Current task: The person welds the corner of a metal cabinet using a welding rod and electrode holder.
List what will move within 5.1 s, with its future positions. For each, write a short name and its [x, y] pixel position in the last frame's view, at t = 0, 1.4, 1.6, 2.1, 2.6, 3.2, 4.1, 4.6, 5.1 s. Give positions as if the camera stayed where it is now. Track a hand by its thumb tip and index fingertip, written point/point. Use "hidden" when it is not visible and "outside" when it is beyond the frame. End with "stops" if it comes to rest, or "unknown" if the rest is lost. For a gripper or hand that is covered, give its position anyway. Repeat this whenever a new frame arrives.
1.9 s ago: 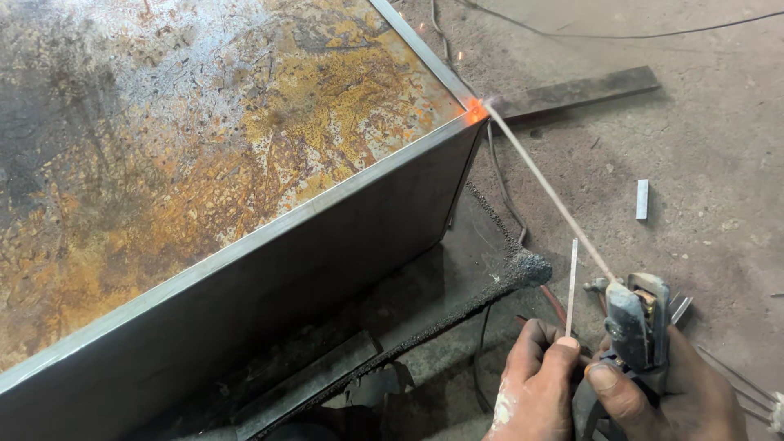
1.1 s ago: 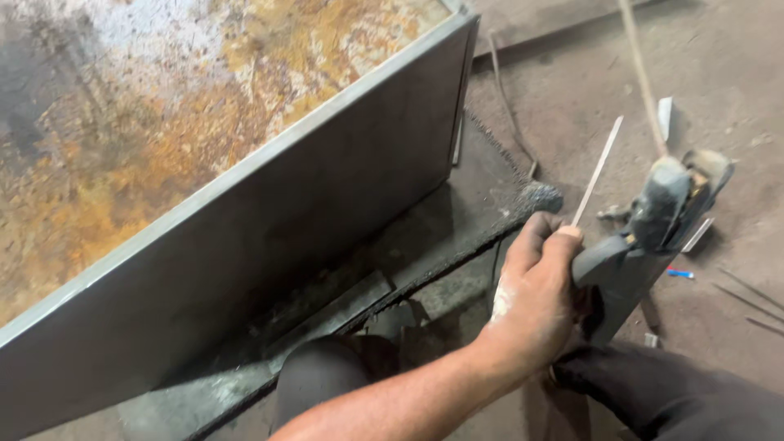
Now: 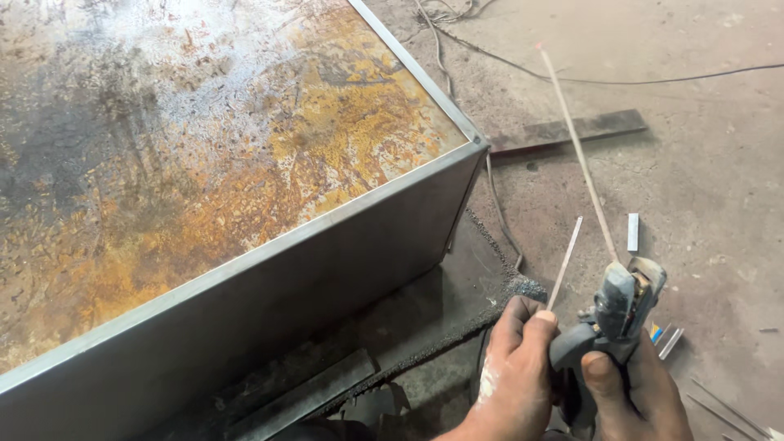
electrode holder with welding electrode: [622, 312] [619, 332] [617, 331] [624, 315] [599, 325] [593, 320] [597, 316] stops
short filler rod: [565, 263] [558, 285] [551, 275] [434, 156] [434, 153] stops
left hand: [544, 309]/[552, 322] [552, 333]/[560, 343] [544, 319]/[547, 328] [401, 171]/[394, 185] [402, 161]/[395, 177] stops
right hand: [590, 359]/[592, 318] [596, 385]/[615, 328] [588, 383]/[614, 321] [605, 362]/[601, 323] [586, 377]/[588, 325] [580, 360]/[581, 311] [584, 362]/[586, 306] [584, 361]/[583, 312] [582, 358]/[581, 311]

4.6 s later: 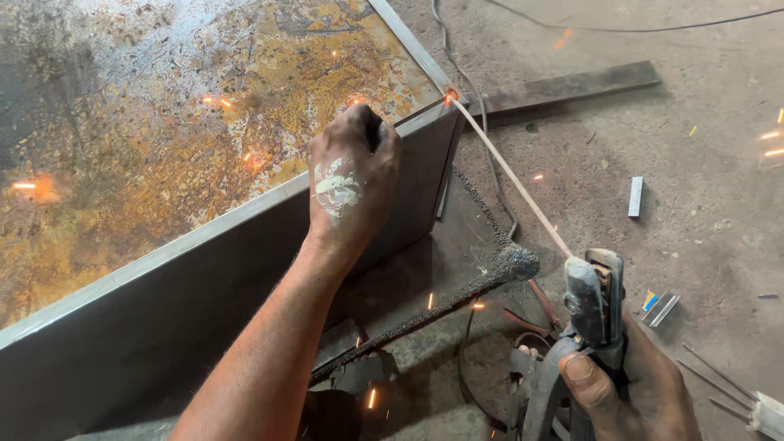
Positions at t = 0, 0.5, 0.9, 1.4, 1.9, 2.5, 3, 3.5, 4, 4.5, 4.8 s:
electrode holder with welding electrode: [594, 304] [595, 302] [593, 303] [601, 301] [607, 305] [566, 319] [562, 320] [553, 322] [559, 316] [576, 311] [574, 309]
left hand: [386, 124]/[376, 144] [381, 123]/[374, 142] [383, 135]/[379, 144] [387, 117]/[378, 137] [389, 124]/[383, 128] [389, 135]/[389, 126] [393, 134]/[393, 128] [393, 131]/[391, 122] stops
right hand: [577, 357]/[582, 300] [575, 353]/[579, 298] [573, 357]/[578, 301] [577, 358]/[578, 320] [585, 360]/[586, 312] [564, 345]/[576, 310] [566, 347]/[572, 315] [568, 344]/[565, 318] [566, 350]/[571, 320] [568, 346]/[588, 309] [559, 347]/[575, 313]

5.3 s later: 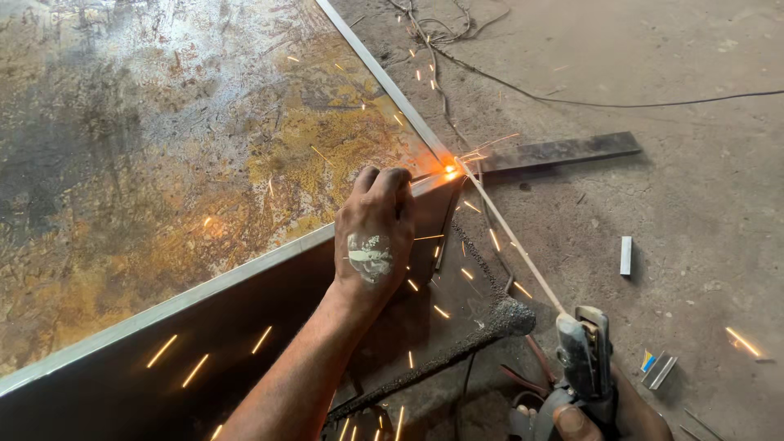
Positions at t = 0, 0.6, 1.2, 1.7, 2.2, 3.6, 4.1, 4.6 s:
left hand: [407, 188]/[405, 178] [409, 193]/[409, 180] [411, 195]/[409, 178] [435, 198]/[440, 181] [411, 189]/[412, 176] [445, 193]/[444, 181] [425, 182]/[423, 173] [424, 183]/[426, 172]
right hand: [566, 395]/[584, 352] [566, 393]/[581, 351] [567, 401]/[582, 349] [566, 402]/[579, 350] [568, 398]/[586, 344] [573, 402]/[584, 347] [583, 403]/[598, 354] [576, 399]/[585, 349]

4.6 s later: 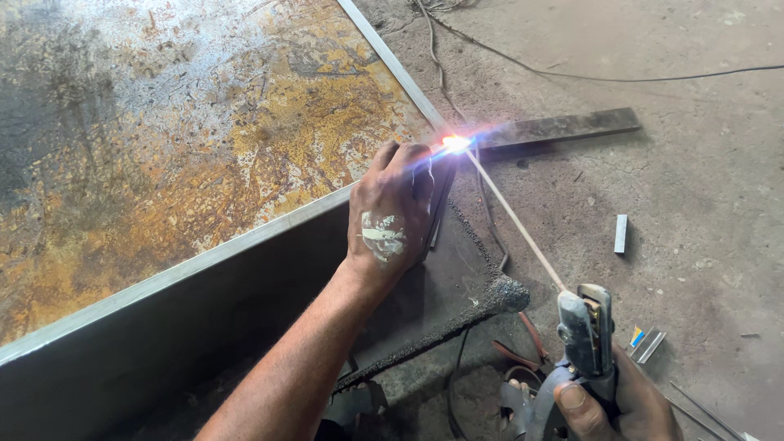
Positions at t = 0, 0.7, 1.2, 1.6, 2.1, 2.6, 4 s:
electrode holder with welding electrode: [587, 336] [594, 335] [589, 335] [605, 336] [591, 336] [605, 337] [431, 301]
short filler rod: [439, 151] [439, 149] [439, 148] [444, 146] [440, 149] hidden [387, 258]
left hand: [426, 166]/[427, 154] [434, 164]/[428, 152] [432, 171]/[429, 164] [430, 170]/[431, 153] [433, 165]/[431, 150] [442, 178]/[437, 166] [370, 283]/[376, 282]
right hand: [569, 383]/[578, 334] [578, 386]/[589, 336] [575, 388]/[586, 341] [581, 386]/[596, 328] [574, 386]/[586, 335] [580, 390]/[582, 347] [403, 308]/[414, 299]

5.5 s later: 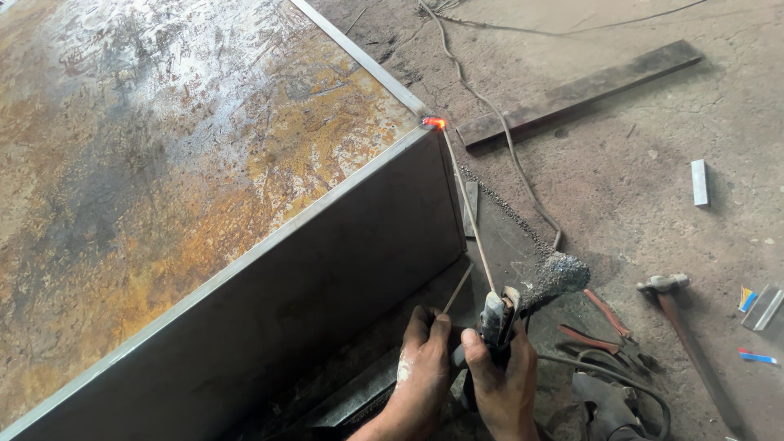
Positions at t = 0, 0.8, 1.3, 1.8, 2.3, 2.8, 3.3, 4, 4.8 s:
left hand: [441, 313]/[443, 313] [441, 315]/[443, 315] [442, 314]/[427, 320] [442, 317]/[447, 319] [443, 313]/[419, 319] [446, 327]/[454, 326] [441, 317]/[444, 317] [441, 311]/[423, 304] [444, 315]/[448, 315]

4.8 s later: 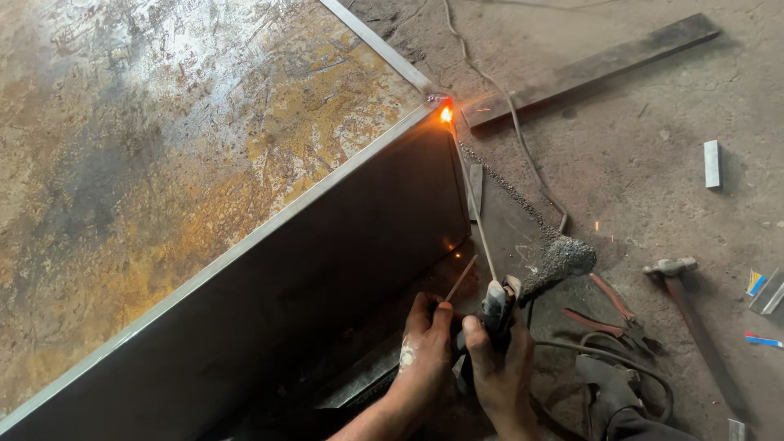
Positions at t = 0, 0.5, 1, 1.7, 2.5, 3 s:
left hand: [445, 302]/[449, 303] [440, 303]/[431, 299] [447, 299]/[441, 292] [442, 305]/[447, 304] [441, 302]/[425, 297] [441, 301]/[423, 295]
right hand: [471, 321]/[481, 306] [465, 319]/[476, 312] [473, 324]/[486, 301] [468, 323]/[468, 317] [467, 320]/[479, 309] [467, 319]/[477, 310]

